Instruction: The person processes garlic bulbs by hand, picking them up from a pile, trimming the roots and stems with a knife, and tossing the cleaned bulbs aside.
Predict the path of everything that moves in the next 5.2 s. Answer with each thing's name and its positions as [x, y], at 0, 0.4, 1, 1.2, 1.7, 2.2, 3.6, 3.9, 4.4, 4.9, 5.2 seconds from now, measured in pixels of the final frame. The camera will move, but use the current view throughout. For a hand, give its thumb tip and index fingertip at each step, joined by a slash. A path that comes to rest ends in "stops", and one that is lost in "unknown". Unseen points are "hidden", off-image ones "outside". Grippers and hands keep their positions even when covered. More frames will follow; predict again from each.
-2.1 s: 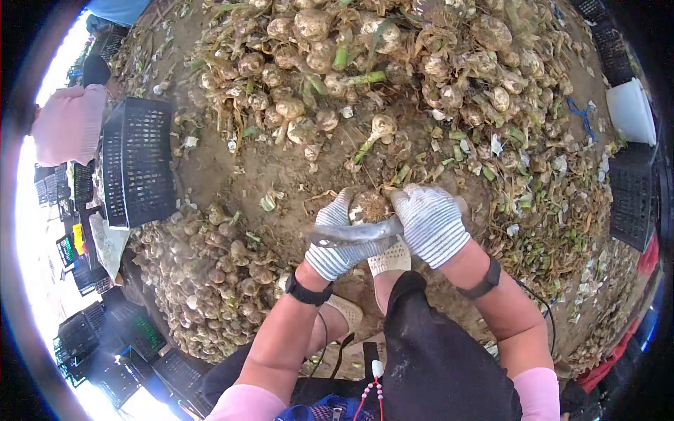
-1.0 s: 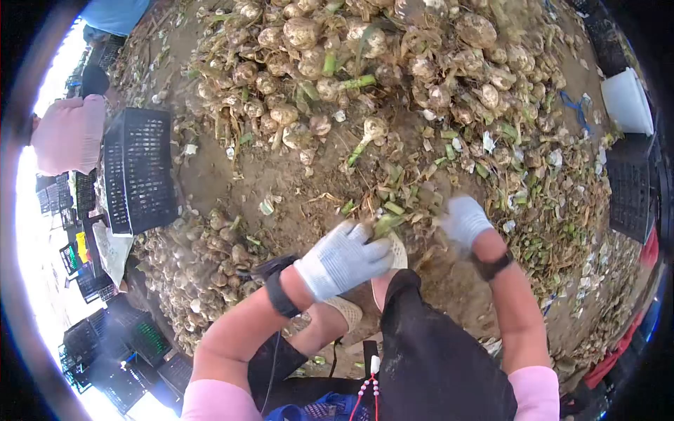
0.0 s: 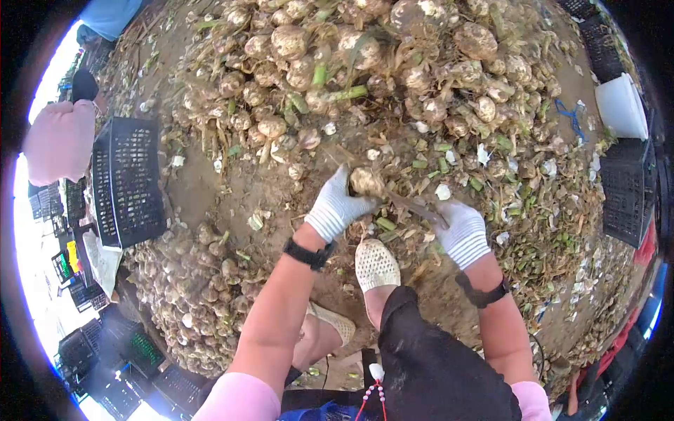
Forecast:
metal knife: [419, 210] [349, 242] [428, 226] [399, 212] [424, 221] [421, 232] [349, 253] [380, 223] [405, 231] [450, 233] [412, 230]
garlic bulb with green stem: [365, 181] [360, 223] [360, 238] [371, 245] hidden hidden hidden hidden hidden hidden hidden
garlic bulb: [285, 149] [285, 149] [285, 149] [285, 149] [285, 149] [322, 189] [356, 234] [364, 256] [363, 244] hidden hidden
left hand: [381, 197]/[360, 161] [370, 231]/[382, 216] [372, 258]/[384, 236] [366, 272]/[381, 262] [243, 222]/[224, 194] [309, 219]/[317, 204] [348, 230]/[364, 219] [383, 266]/[375, 243] [363, 273]/[379, 257] [221, 281]/[204, 258] [276, 146]/[244, 127]
right hand: [433, 221]/[437, 210] [387, 229]/[387, 212] [420, 227]/[423, 222] [406, 219]/[410, 218] [417, 234]/[418, 225] [416, 238]/[417, 228] [387, 239]/[385, 223] [400, 225]/[403, 218] [410, 241]/[411, 236] [442, 247]/[440, 238] [408, 237]/[408, 230]

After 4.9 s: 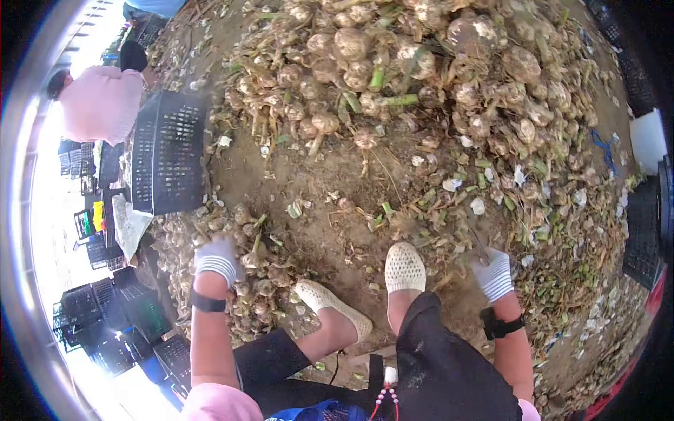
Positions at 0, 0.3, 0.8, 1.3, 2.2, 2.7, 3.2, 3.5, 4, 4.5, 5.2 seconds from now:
metal knife: [479, 246] [445, 239] [412, 230] [373, 240] [424, 230] [453, 247] [450, 249] [447, 247] [441, 244] [437, 239] [379, 248]
garlic bulb with dry stem: [325, 123] [325, 123] [359, 200] [385, 222] [393, 239] hidden hidden hidden hidden hidden hidden
garlic bulb: [307, 128] [307, 128] [307, 128] [307, 128] [307, 128] [307, 128] [309, 126] [308, 132] [344, 177] [366, 195] [391, 233]
left hand: [253, 259]/[240, 235] [327, 140]/[298, 118] [357, 186]/[365, 185] [365, 208]/[385, 207] [389, 264]/[407, 252] [248, 229]/[239, 201] [317, 150]/[313, 130] [312, 147]/[308, 122] [350, 176]/[332, 157] [360, 217]/[361, 182] [378, 213]/[409, 223]
right hand: [470, 259]/[470, 251] [440, 245]/[441, 238] [428, 239]/[432, 230] [411, 233]/[412, 221] [428, 243]/[430, 235] [445, 251]/[447, 244] [443, 253]/[448, 247] [443, 250]/[443, 244] [438, 248]/[442, 242] [435, 243]/[438, 237] [415, 239]/[415, 221]

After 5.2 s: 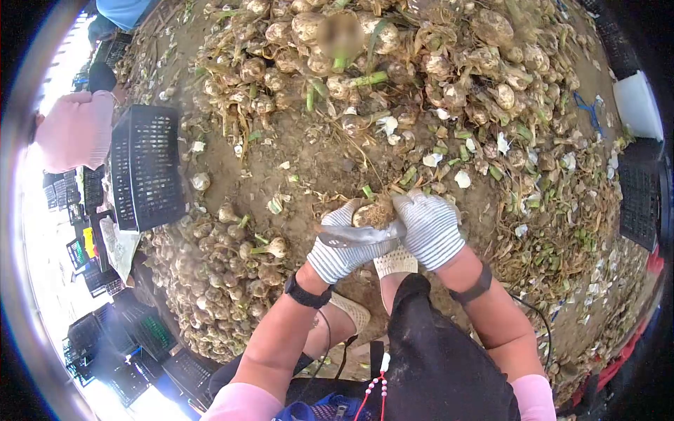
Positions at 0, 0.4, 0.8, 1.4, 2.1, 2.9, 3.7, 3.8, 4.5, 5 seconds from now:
metal knife: [361, 235] [443, 200] [407, 215] [436, 229] [441, 212] [388, 210] [423, 176] [431, 175] [451, 201] [433, 193]
garlic bulb: [372, 217] [390, 248] [368, 234] hidden hidden hidden hidden hidden hidden hidden
garlic bulb: hidden hidden hidden hidden [224, 192] [326, 206] [375, 250] [357, 233] [312, 235] hidden
left hand: [356, 198]/[390, 205] [401, 270]/[392, 229] [368, 259]/[381, 248] [328, 256]/[313, 234] [240, 192]/[224, 180] [322, 200]/[331, 192] [377, 244]/[379, 229] [377, 249]/[375, 226] [313, 262]/[326, 242] [247, 162]/[229, 141]
right hand: [399, 220]/[396, 202] [435, 207]/[436, 200] [418, 223]/[421, 222] [436, 250]/[436, 240] [436, 226]/[432, 217] [407, 217]/[411, 208] [432, 190]/[434, 186] [443, 190]/[445, 187] [438, 225]/[435, 218] [428, 218]/[434, 215]

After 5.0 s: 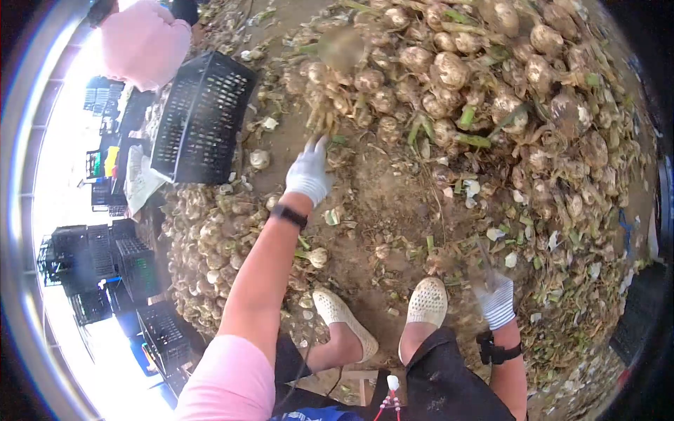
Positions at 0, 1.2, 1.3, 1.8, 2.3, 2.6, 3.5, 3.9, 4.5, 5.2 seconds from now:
metal knife: [487, 265] [427, 270] [481, 254] [462, 274] [480, 290] [484, 293] [468, 291] [451, 270] [419, 280] [500, 273]
garlic bulb: hidden [431, 283] [437, 310] [443, 284] hidden hidden hidden hidden hidden hidden
garlic bulb with thick green stem: [443, 133] [443, 133] [443, 133] [443, 133] [443, 133] [444, 130] [358, 210] [394, 231] [429, 263] [438, 298]
left hand: [329, 167]/[318, 138] [439, 304]/[440, 276] [442, 320]/[447, 286] [431, 310]/[449, 306] [354, 245]/[355, 206] [451, 149]/[454, 134] [347, 232]/[367, 202] [405, 243]/[397, 213] [435, 279]/[446, 262] [444, 331]/[454, 281]
right hand: [475, 285]/[479, 284] [470, 270]/[470, 267] [485, 268]/[488, 266] [466, 282]/[468, 277] [473, 295]/[475, 287] [477, 299]/[481, 292] [463, 294]/[468, 286] [462, 283]/[468, 277] [457, 273]/[461, 261] [491, 275]/[493, 268]

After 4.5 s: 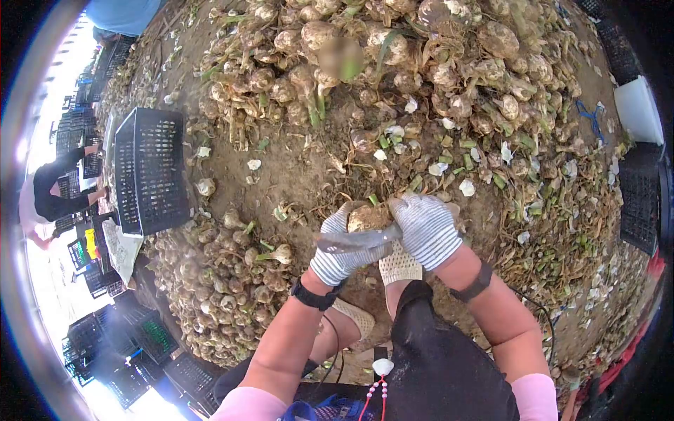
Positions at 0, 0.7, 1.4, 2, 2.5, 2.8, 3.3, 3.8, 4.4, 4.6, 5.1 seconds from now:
metal knife: [360, 240] [456, 205] [466, 230] [456, 224] [430, 216] [350, 230] [447, 191] [417, 220] [443, 220] [456, 232] [438, 231]
purplish garlic bulb: [364, 140] [364, 140] [364, 140] [360, 133] [334, 176] [356, 210] [369, 242] [384, 238] hidden hidden hidden
garlic bulb with thick green stem: [369, 220] [384, 250] [357, 245] hidden hidden hidden hidden hidden hidden hidden hidden
brownish garlic bulb: [297, 113] [297, 113] [297, 113] [297, 113] [297, 113] [297, 113] [297, 113] [297, 113] [297, 113] [295, 133] [292, 190]
left hand: [374, 232]/[386, 213] [397, 282]/[394, 228] [357, 266]/[373, 258] [356, 163]/[375, 146] [347, 197]/[332, 164] [364, 218]/[359, 194] [380, 261]/[374, 229] [379, 263]/[397, 254] [309, 136]/[277, 112] [314, 107]/[291, 91] [342, 212]/[318, 177]
right hand: [398, 219]/[397, 207] [447, 210]/[448, 203] [458, 235]/[461, 232] [449, 228]/[450, 221] [429, 222]/[432, 215] [391, 225]/[390, 207] [443, 194]/[446, 192] [424, 223]/[425, 213] [435, 231]/[436, 224] [449, 237]/[450, 232] [431, 234]/[430, 228]

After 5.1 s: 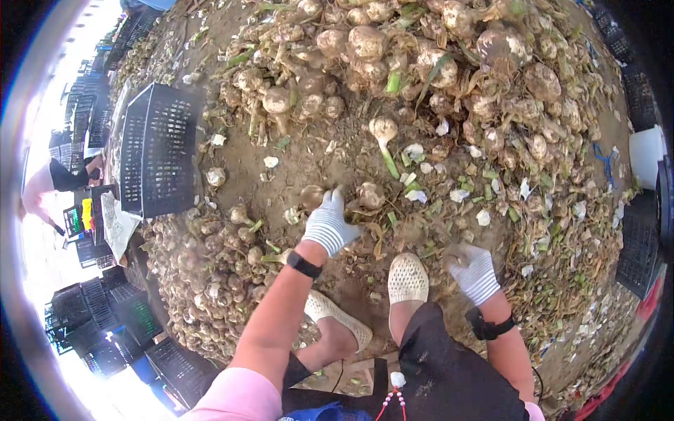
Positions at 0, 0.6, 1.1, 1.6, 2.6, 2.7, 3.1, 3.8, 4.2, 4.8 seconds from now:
metal knife: [453, 258] [407, 238] [382, 262] [461, 253] [439, 250] [444, 250] [369, 253] [449, 216] [456, 261] [465, 234]
garlic bulb: [369, 196] [378, 220] [397, 245] [402, 272] hidden hidden hidden hidden hidden hidden
brownish garlic bulb: [313, 197] [289, 187] [289, 187] [289, 187] [285, 181] [293, 181] [369, 234] [402, 281] [403, 257] hidden
left hand: [360, 226]/[340, 187] [381, 220]/[374, 207] [399, 240]/[413, 234] [402, 295]/[417, 258] [294, 183]/[279, 172] [294, 174]/[294, 171] [369, 230]/[373, 212] [405, 306]/[404, 262] [401, 285]/[419, 269] [262, 259]/[233, 219]
right hand: [446, 260]/[446, 253] [429, 247]/[435, 238] [425, 248]/[423, 232] [456, 254]/[454, 248] [436, 252]/[435, 245] [440, 251]/[439, 245] [407, 247]/[410, 237] [466, 230]/[468, 227] [450, 263]/[450, 252] [457, 253]/[460, 249]

